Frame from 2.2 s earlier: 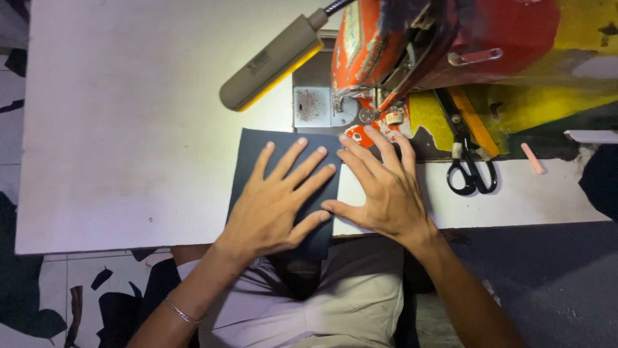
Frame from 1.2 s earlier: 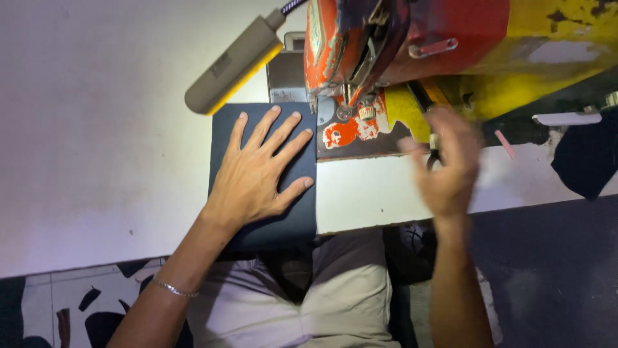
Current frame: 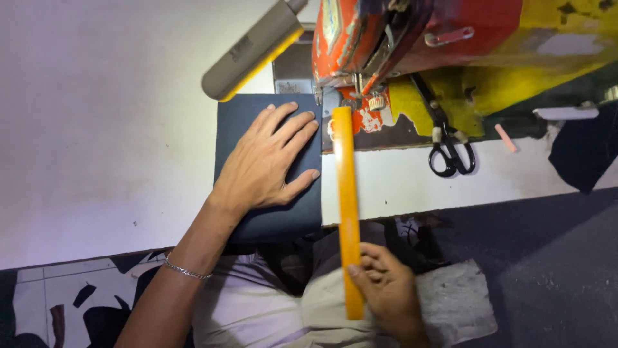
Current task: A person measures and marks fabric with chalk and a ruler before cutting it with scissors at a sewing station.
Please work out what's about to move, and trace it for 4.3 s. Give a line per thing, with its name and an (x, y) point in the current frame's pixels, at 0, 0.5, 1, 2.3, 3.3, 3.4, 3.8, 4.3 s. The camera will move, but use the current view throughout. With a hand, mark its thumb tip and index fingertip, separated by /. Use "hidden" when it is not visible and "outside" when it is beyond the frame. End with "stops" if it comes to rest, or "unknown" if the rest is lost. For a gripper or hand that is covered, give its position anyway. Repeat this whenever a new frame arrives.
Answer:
orange ruler: (348, 213) (332, 200) stops
pink chalk stick: (505, 137) (505, 137) (505, 137) (505, 137) (505, 137) (505, 137) (513, 135) (331, 150)
left hand: (318, 173)/(317, 124) (330, 192)/(320, 142) (334, 200)/(322, 146) (332, 205)/(323, 163) stops
right hand: (354, 266)/(358, 245) (327, 249)/(335, 218) (324, 248)/(334, 217) (325, 248)/(334, 215) (414, 215)/(414, 207) (501, 163)/(508, 159) (508, 137)/(513, 131) (334, 148)/(329, 147)

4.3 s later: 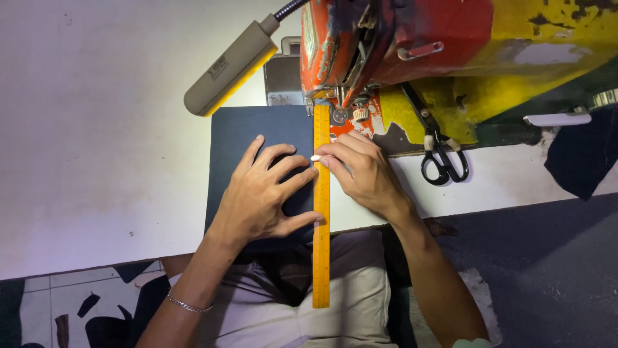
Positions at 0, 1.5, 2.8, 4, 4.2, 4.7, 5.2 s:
plain dark navy fabric piece: (260, 179) (263, 179) (266, 172) (267, 167) (268, 165) (268, 160) (265, 153)
orange ruler: (322, 206) (365, 183) stops
pink chalk stick: (320, 159) hidden (517, 139) (525, 143) (524, 143) (522, 140) (520, 138)
left hand: (324, 216)/(314, 172) (327, 222)/(304, 170) (330, 219)/(311, 158) (333, 210)/(307, 144) (334, 204)/(306, 143) (331, 184)/(304, 125) (327, 170)/(307, 110)
right hand: (323, 157)/(319, 156) (428, 132)/(428, 126) (521, 136)/(519, 127) (523, 141)/(527, 122) (523, 140)/(526, 123) (521, 137)/(527, 120) (519, 135)/(525, 120)

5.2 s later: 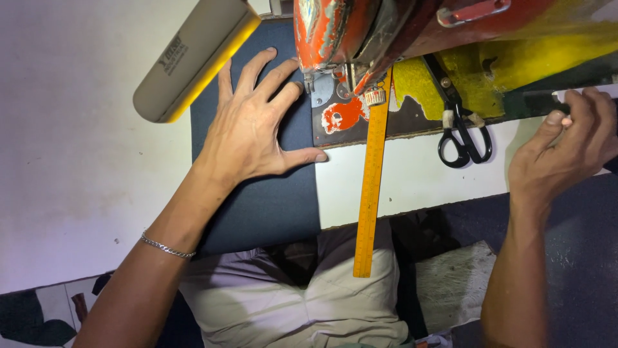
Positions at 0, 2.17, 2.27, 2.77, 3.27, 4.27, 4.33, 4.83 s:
plain dark navy fabric piece: (254, 145) (216, 166) (196, 166) (187, 211) (178, 217) (173, 249) (172, 250) (159, 247)
pink chalk stick: (566, 122) hidden hidden (508, 112) stops
black tailor scissors: (456, 112) (456, 112) (456, 112) (444, 116) (377, 213) (312, 218) (313, 218) (381, 205)
left hand: (328, 162)/(302, 90) (275, 111)/(232, 47) (241, 109)/(194, 45) (240, 185)/(188, 133) (236, 193)/(179, 131) (234, 261)/(216, 209) (234, 262)/(216, 208) (220, 255)/(202, 208)
right hand: (561, 116)/(567, 94) outside (555, 128)/(552, 120) (449, 159)/(448, 121) (403, 271)/(381, 223) (333, 248)/(311, 213) (333, 246)/(312, 211) (401, 232)/(377, 190)

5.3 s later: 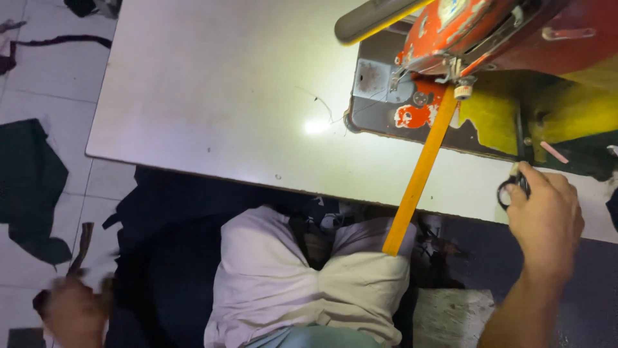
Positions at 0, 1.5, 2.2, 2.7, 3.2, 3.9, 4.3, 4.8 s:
dark navy fabric piece with chalk lines: hidden (291, 103) (296, 121) (173, 124) (223, 88) (298, 164) (323, 157) (332, 145)
orange ruler: (422, 169) (422, 169) (422, 169) (422, 169) (505, 125) (532, 127) stops
right hand: (516, 190)/(521, 166) (332, 176)/(329, 162) (389, 280)/(392, 267) (406, 141)/(395, 121) (469, 180)/(478, 171) (455, 268)/(456, 241) (459, 263)/(476, 245) (359, 199)/(389, 178)

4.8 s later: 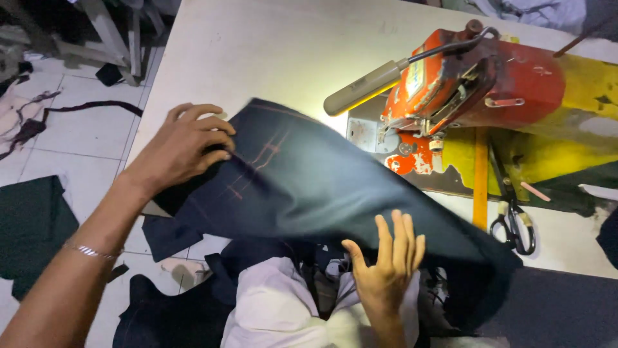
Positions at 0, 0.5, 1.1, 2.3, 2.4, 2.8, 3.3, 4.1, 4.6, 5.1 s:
dark navy fabric piece with chalk lines: (323, 193) (180, 276) (383, 255) (364, 230) (364, 230) (375, 237) (363, 255) (278, 215) (319, 211) (327, 197)
right hand: (350, 243)/(377, 222) (326, 281)/(332, 273) (406, 272)/(416, 265) (448, 198)/(469, 189) (447, 196)/(468, 190) (465, 211)/(472, 203) (389, 217)/(405, 205) (318, 286)/(335, 274) (328, 293)/(351, 280) (343, 272)/(362, 263)

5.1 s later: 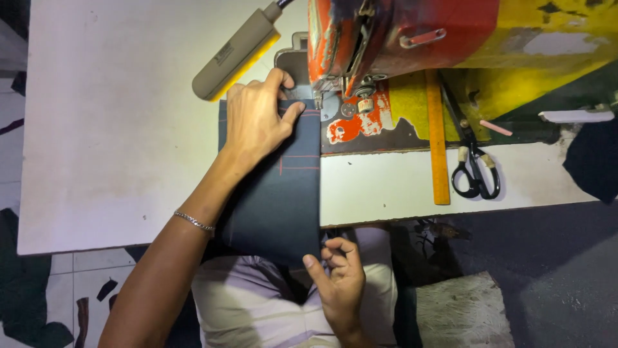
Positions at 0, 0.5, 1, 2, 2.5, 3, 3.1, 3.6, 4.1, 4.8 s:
orange ruler: (436, 128) (436, 128) (407, 153) (330, 201) (332, 200) (333, 200) (331, 200) (333, 198) stops
pink chalk stick: (495, 128) (495, 128) (495, 128) (495, 128) (492, 126) (426, 145) (406, 144) (381, 143) (337, 147) (327, 153)
left hand: (300, 107)/(286, 88) (319, 189)/(316, 137) (323, 193)/(322, 139) (331, 208)/(326, 154) (332, 204)/(328, 158) (331, 207)/(316, 155) (332, 207)/(312, 163) stops
right hand: (307, 260)/(326, 246) (358, 238)/(367, 234) (416, 207)/(426, 200) (322, 274)/(337, 245) (494, 128)/(502, 124) (429, 152)/(427, 144) (406, 149)/(403, 143) (376, 148)/(385, 136) (328, 152)/(334, 144) (335, 154)/(331, 148)

